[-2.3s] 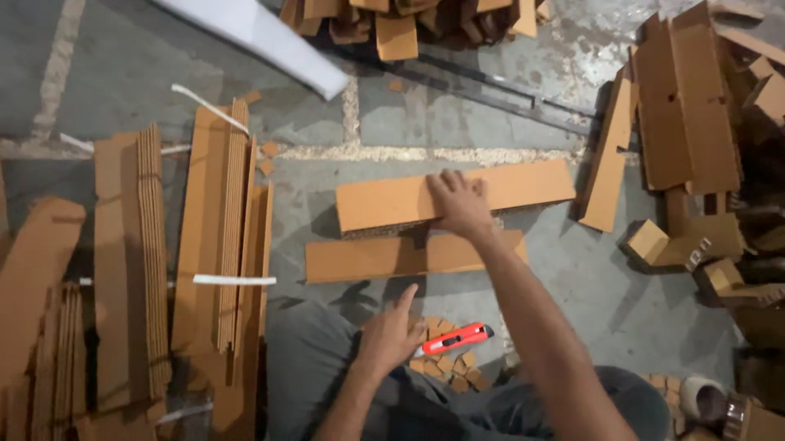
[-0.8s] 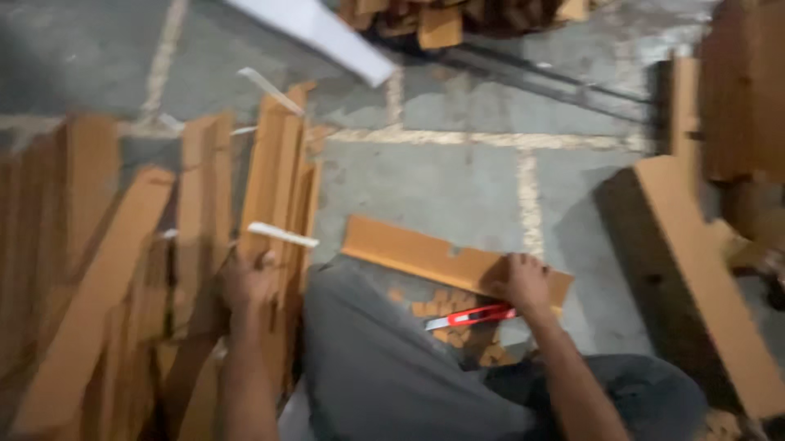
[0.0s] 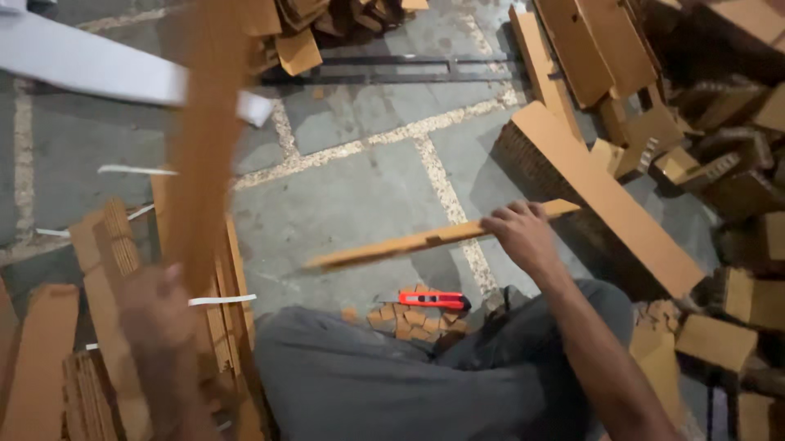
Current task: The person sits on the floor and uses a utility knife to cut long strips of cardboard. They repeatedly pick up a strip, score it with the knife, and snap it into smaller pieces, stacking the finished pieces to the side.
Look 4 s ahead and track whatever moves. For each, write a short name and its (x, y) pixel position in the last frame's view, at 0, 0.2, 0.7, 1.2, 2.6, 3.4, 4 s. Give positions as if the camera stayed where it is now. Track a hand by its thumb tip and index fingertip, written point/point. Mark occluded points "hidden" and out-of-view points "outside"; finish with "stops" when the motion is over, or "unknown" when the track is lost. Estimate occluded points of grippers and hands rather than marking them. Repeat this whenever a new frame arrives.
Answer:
notched cardboard template strip: (442, 236) (428, 264) (385, 238) (356, 242) (383, 236) (380, 240) (381, 245)
folded cardboard strip: (206, 153) (363, 201) (389, 226) (366, 235) (394, 227) (389, 233) (387, 234)
left hand: (175, 279)/(172, 283) (292, 240)/(294, 234) (333, 265)/(321, 250) (283, 255)/(262, 246) (288, 247)/(271, 241) (299, 241)/(293, 228) (377, 238)/(378, 241)
right hand: (493, 235)/(484, 230) (486, 254)/(477, 250) (444, 224)/(439, 218) (462, 223)/(459, 218) (482, 228)/(493, 219) (494, 216)/(494, 221) (464, 231)/(474, 225)

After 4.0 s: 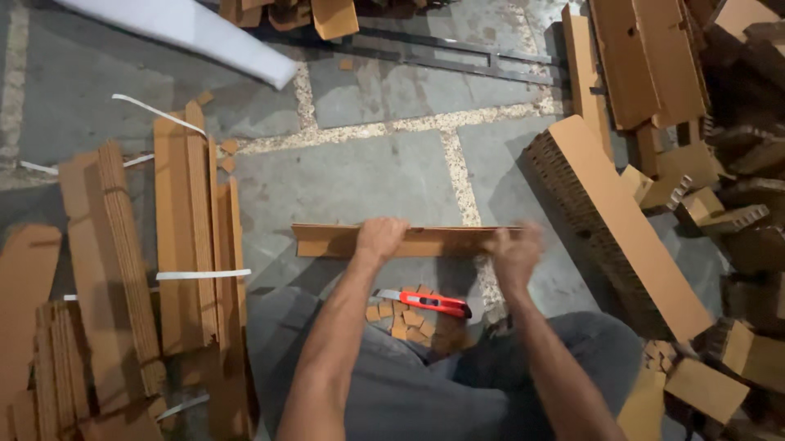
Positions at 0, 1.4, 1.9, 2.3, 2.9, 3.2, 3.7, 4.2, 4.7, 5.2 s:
notched cardboard template strip: (411, 243) (393, 230) (390, 227) (391, 237) (388, 231) (388, 226) (378, 225) (395, 246) (401, 248) (403, 252)
red utility knife: (429, 301) (402, 245) (389, 229) (408, 273) (406, 238) (406, 234) (390, 217) (444, 304) (423, 297) (423, 297)
folded cardboard strip: (411, 227) (384, 215) (380, 211) (383, 221) (377, 215) (376, 209) (367, 209) (387, 236) (393, 241) (399, 244)
left hand: (401, 229)/(400, 232) (379, 225)/(378, 226) (379, 224)/(379, 226) (387, 221)/(385, 218) (386, 223)/(385, 218) (386, 220)/(386, 218) (382, 217)/(383, 216) (396, 238)/(396, 227) (395, 274)/(388, 240) (397, 261)/(394, 245)
right hand: (494, 237)/(505, 232) (403, 260)/(411, 251) (394, 238)/(400, 234) (413, 282)/(421, 275) (410, 251)/(419, 242) (410, 249)/(420, 244) (399, 229)/(407, 227) (426, 292)/(425, 282) (409, 234)/(404, 216) (415, 239)/(411, 239)

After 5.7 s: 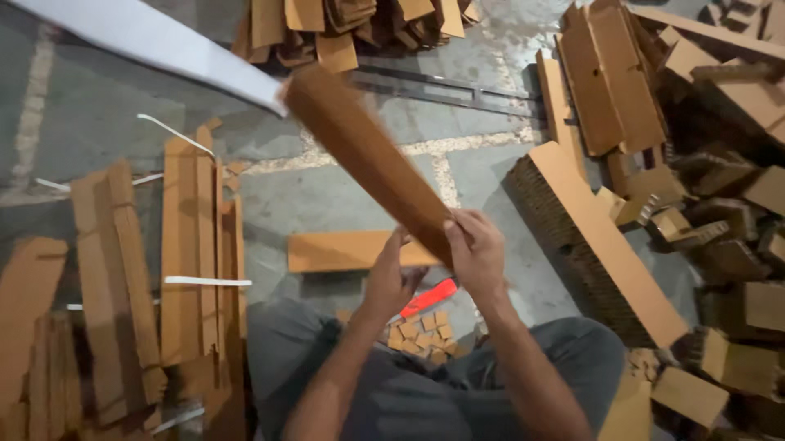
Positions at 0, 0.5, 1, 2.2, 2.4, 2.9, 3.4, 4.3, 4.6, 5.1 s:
notched cardboard template strip: (392, 250) (392, 250) (392, 250) (392, 250) (392, 250) (389, 254) (413, 265) (401, 252) (385, 249) (387, 249)
folded cardboard strip: (399, 196) (483, 216) (470, 210) outside outside outside hidden hidden hidden hidden
folded cardboard strip: (182, 249) (182, 249) (182, 249) (182, 249) (182, 249) (189, 246) (212, 143) (405, 245) (388, 243) (393, 243)
left hand: (420, 261)/(404, 234) (441, 247)/(450, 233) (412, 242)/(410, 229) (260, 293)/(241, 274) (199, 298)/(183, 291) (213, 279)/(160, 290) (176, 235)/(174, 239) (336, 251)/(336, 247) (301, 250)/(270, 232) (289, 247)/(281, 242)
right hand: (450, 223)/(449, 214) (476, 259)/(466, 255) (461, 253)/(457, 255) (438, 136)/(442, 120) (429, 239)/(433, 211) (429, 266)/(436, 224) (455, 252)/(452, 250) (460, 248)/(456, 243) (491, 254)/(495, 242) (487, 258)/(492, 253)

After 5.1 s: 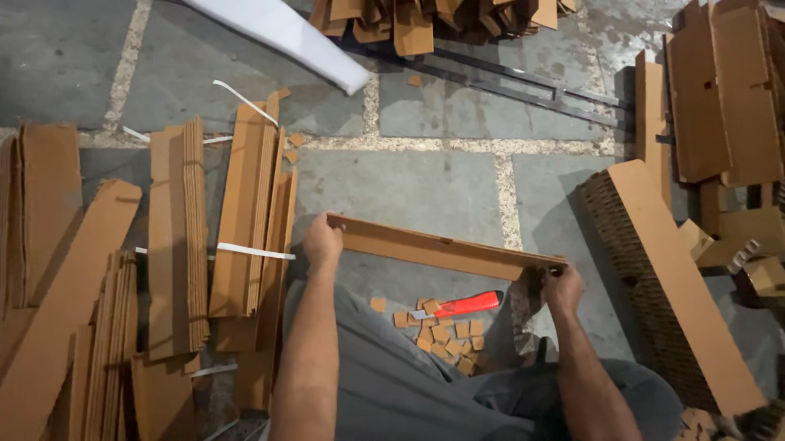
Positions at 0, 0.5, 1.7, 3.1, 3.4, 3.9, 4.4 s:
red utility knife: (464, 305) (464, 305) (464, 305) (452, 261) (446, 261) (443, 242) (448, 261)
left hand: (340, 224)/(333, 218) (340, 226)/(324, 215) (427, 246)/(425, 244) (429, 237)/(429, 239) stops
right hand: (544, 268)/(550, 263) (543, 262)/(551, 256) (542, 269)/(554, 263) (450, 277)/(464, 258) (448, 280)/(457, 267) (446, 261)/(452, 259) (448, 280)/(460, 278)

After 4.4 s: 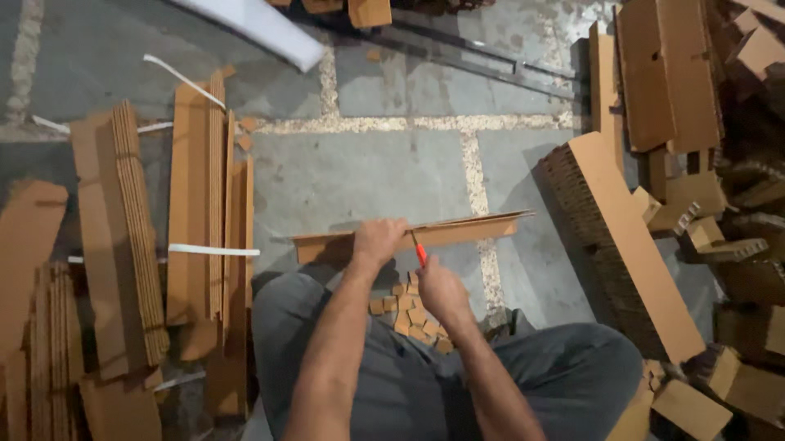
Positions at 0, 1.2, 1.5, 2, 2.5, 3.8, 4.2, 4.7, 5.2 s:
red utility knife: (421, 255) (426, 237) (423, 235) (425, 299) (446, 304) stops
folded cardboard strip: (410, 225) (407, 219) (403, 220) (411, 224) (401, 195) (529, 231) (449, 195) (434, 99) hidden
left hand: (399, 225)/(398, 226) (404, 224)/(407, 223) (404, 222)/(406, 223) (403, 233)/(407, 217) (406, 262)/(405, 250) (465, 261)/(465, 251) (422, 231)/(419, 217) (398, 250)/(360, 206) (243, 210)/(198, 193)
right hand: (420, 272)/(431, 269) (423, 253)/(434, 250) (423, 253)/(432, 250) (430, 277)/(430, 265) (434, 212)/(427, 204) (508, 274)/(511, 277) (487, 288)/(485, 271) (458, 266)/(447, 260) (457, 152)/(466, 130)

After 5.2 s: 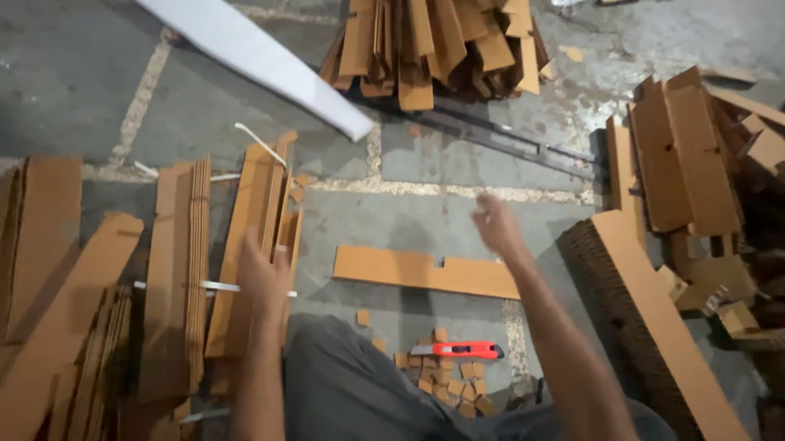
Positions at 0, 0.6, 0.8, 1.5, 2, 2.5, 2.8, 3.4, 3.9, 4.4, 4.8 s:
notched cardboard template strip: (435, 272) (437, 285) (442, 303) (440, 325) (430, 283) (423, 295) (428, 292) (436, 292) (439, 298) (437, 297) (437, 304)
folded cardboard strip: (242, 245) (239, 249) (237, 228) (430, 272) (429, 272) (421, 283) (426, 280) (436, 280) (438, 286) stops
left hand: (282, 250)/(248, 232) (232, 277)/(208, 275) (215, 261)/(210, 259) (403, 271)/(401, 267) (367, 280)/(369, 274) (331, 271)/(303, 246) (325, 268)/(316, 258) (329, 267)/(319, 257) (390, 273)/(391, 265) (422, 283)/(423, 284) (424, 287)/(424, 289)
right hand: (476, 212)/(484, 193) (473, 297)/(478, 267) (488, 304)/(484, 297) (491, 323)/(485, 318) (486, 276)/(481, 264) (529, 313)/(534, 302) (532, 311)/(535, 306) (531, 315)/(535, 309) (533, 316)/(540, 311) (509, 333)/(523, 316) (463, 366)/(463, 349)

